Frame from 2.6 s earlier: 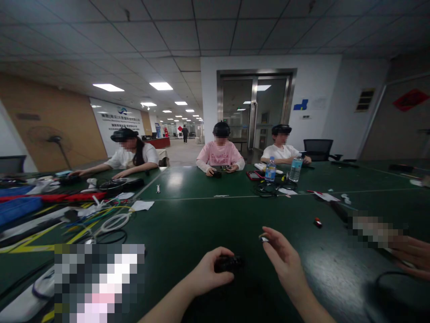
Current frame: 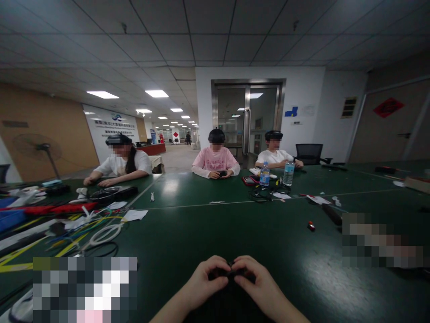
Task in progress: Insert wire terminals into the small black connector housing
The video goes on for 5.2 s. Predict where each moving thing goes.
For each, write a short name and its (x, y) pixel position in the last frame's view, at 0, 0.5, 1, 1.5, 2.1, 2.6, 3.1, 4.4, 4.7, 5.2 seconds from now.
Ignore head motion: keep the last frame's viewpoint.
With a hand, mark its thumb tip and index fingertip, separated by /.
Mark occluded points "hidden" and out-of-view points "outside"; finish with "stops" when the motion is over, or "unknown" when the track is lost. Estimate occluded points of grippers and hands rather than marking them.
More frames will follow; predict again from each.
left hand: (227, 282)/(231, 273) (228, 282)/(229, 266) (228, 284)/(230, 268) (228, 284)/(229, 275) (226, 290)/(230, 263) (230, 289)/(231, 268) stops

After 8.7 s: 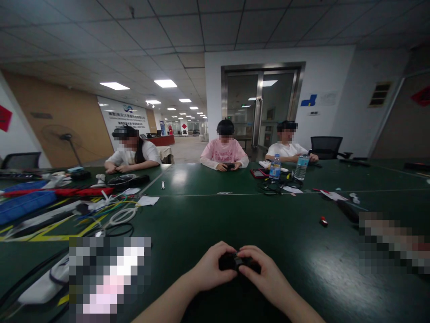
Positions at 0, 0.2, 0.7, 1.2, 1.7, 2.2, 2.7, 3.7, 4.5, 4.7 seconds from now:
small silver metal terminal piece: (239, 261) (239, 262) (257, 240) (266, 236) (267, 236) (254, 242) (240, 259) (235, 260) (238, 263) (238, 262)
right hand: (242, 268)/(236, 259) (243, 266)/(237, 258) (257, 246)/(254, 236) (266, 241)/(263, 230) (265, 240)/(263, 233) (255, 250)/(251, 238) (244, 265)/(238, 257) (244, 271)/(235, 261) (245, 273)/(241, 268) (245, 272)/(241, 266)

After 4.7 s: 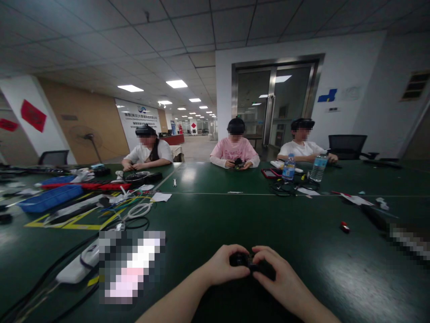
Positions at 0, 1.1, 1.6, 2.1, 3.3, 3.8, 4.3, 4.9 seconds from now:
left hand: (248, 274)/(251, 258) (248, 274)/(250, 256) (247, 274)/(248, 254) (247, 273)/(247, 245) (246, 270)/(245, 260) (247, 274)/(247, 247) (248, 275)/(251, 257) (250, 279)/(252, 258)
right hand: (258, 274)/(254, 267) (257, 274)/(249, 260) (255, 269)/(248, 258) (255, 267)/(249, 254) (256, 267)/(253, 264) (255, 270)/(249, 259) stops

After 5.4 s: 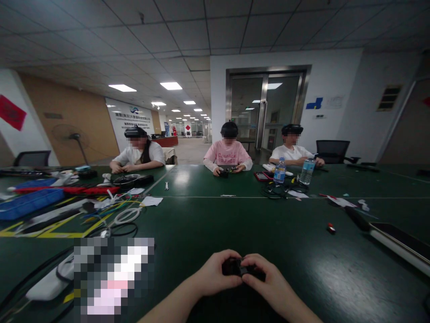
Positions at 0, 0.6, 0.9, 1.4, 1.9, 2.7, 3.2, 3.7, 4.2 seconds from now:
small silver metal terminal piece: (243, 270) (249, 261) (269, 242) (277, 237) (267, 243) (243, 267) stops
right hand: (245, 275)/(241, 268) (249, 264)/(246, 258) (267, 246)/(265, 236) (279, 241)/(276, 232) (264, 248)/(262, 241) (247, 279)/(240, 261) (247, 278)/(240, 272) stops

